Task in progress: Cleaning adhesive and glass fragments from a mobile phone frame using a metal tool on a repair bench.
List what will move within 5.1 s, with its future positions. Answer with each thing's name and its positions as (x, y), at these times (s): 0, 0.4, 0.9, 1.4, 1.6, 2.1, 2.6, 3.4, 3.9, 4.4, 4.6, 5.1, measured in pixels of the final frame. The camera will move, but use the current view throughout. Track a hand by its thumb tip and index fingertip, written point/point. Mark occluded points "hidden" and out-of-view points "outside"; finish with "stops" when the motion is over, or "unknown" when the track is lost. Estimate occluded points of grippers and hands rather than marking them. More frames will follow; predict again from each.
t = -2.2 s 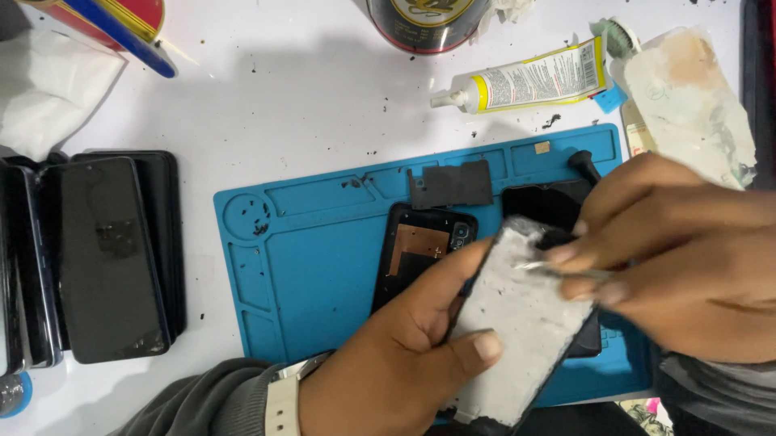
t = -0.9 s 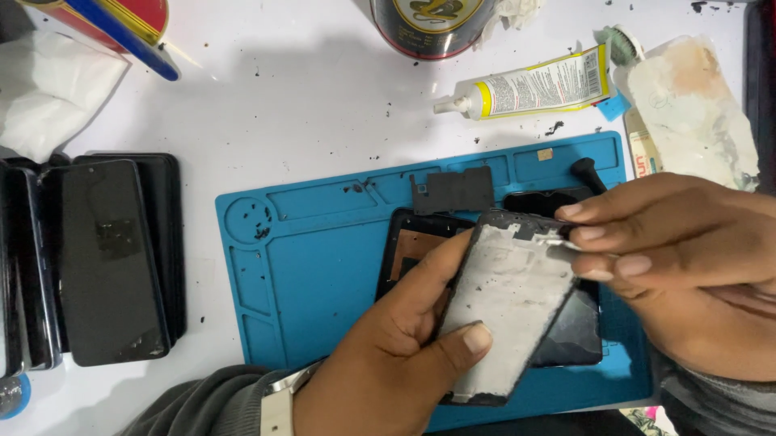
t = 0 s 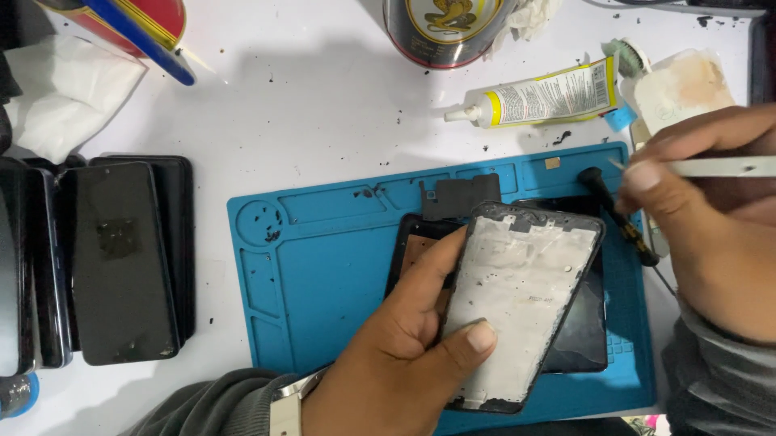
phone frame with silver plate: (519, 306) (515, 310) (514, 307) (501, 297) (489, 291) (434, 240) (441, 220) (448, 222) (507, 368) (495, 339) (488, 332) (481, 330)
curved metal tweezers: (715, 167) (728, 166) (716, 163) (725, 158) (714, 171) (656, 261) (629, 270) (661, 252) (664, 253) (685, 235) (673, 254) (655, 265)
left hand: (486, 322)/(477, 223) (487, 325)/(491, 223) (486, 324)/(483, 221) (475, 310)/(470, 214) (467, 301)/(458, 206) (416, 269)/(391, 164) (411, 275)/(380, 164) (313, 257)/(391, 181) (509, 362)/(533, 282) (480, 314)/(513, 255) (479, 314)/(510, 250) (476, 308)/(499, 237)
right hand: (634, 147)/(675, 143) (664, 151)/(657, 152) (647, 150)/(680, 138) (701, 144)/(706, 137) (689, 156)/(686, 149) (568, 265)/(615, 272) (511, 311)/(577, 295) (555, 263)/(625, 255) (545, 289)/(614, 274) (754, 211)/(710, 213) (735, 243)/(698, 238) (618, 242)/(648, 254)

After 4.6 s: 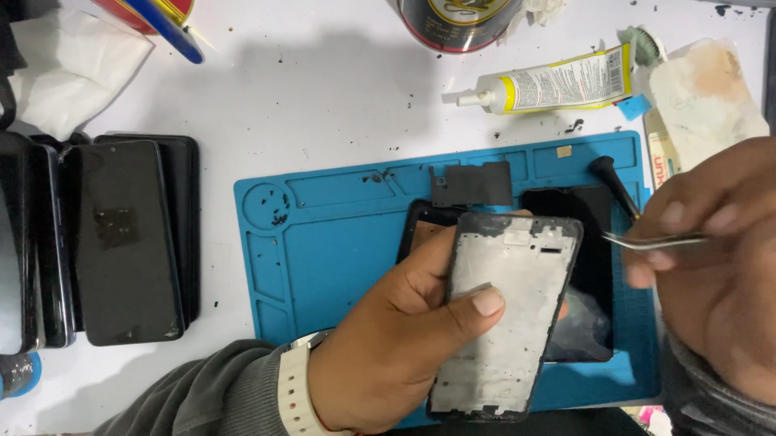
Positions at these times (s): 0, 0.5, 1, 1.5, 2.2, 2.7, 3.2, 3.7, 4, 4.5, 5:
phone frame with silver plate: (502, 315) (495, 314) (500, 318) (508, 325) (504, 328) (499, 320) (506, 340) (508, 353) (507, 356) (510, 339) (490, 329)
curved metal tweezers: (691, 240) (673, 250) (683, 247) (680, 260) (677, 273) (672, 257) (646, 280) (630, 289) (634, 294) (688, 252) (587, 299)
left hand: (496, 296)/(525, 235) (492, 290)/(514, 221) (498, 295)/(520, 224) (505, 301)/(521, 227) (495, 295)/(515, 220) (497, 291)/(519, 223) (510, 306)/(521, 224) (520, 320)/(542, 252) (523, 322)/(548, 270) (512, 307)/(547, 255) (415, 216)/(539, 232)
right hand: (757, 228)/(717, 224) (635, 227)/(666, 239) (627, 212)/(624, 236) (633, 233)/(652, 250) (642, 269)/(653, 255) (608, 214)/(626, 249) (566, 259)/(592, 249) (537, 273)/(558, 270) (542, 294)/(546, 280) (607, 271)/(643, 250) (540, 296)/(550, 276)

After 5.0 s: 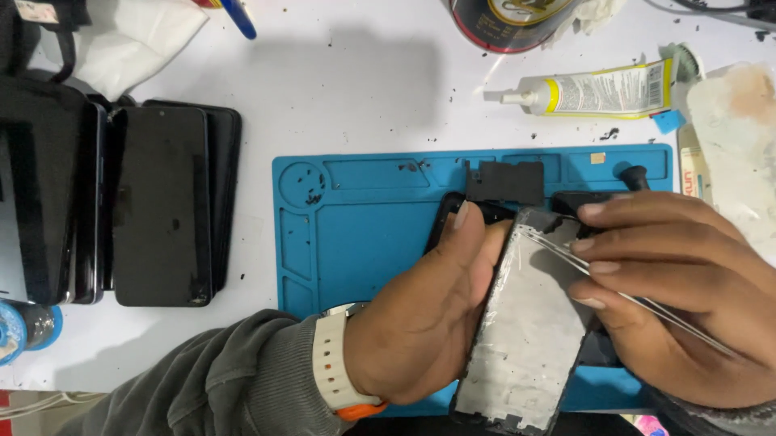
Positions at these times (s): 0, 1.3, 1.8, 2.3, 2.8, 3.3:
phone frame with silver plate: (530, 321) (508, 305) (508, 306) (506, 283) (491, 252) (483, 241)
curved metal tweezers: (630, 298) (582, 338) (609, 313) (600, 330) (566, 369) (565, 356)
left hand: (467, 204)/(582, 232) (434, 185)/(562, 202) (438, 187)/(545, 189) (450, 188)/(506, 174) (461, 196)/(496, 142) (449, 188)/(484, 126)
right hand: (581, 294)/(594, 273) (526, 343)/(524, 347) (540, 295)/(539, 291) (529, 319)/(523, 318) (527, 366)/(520, 366) (539, 361)/(538, 343)

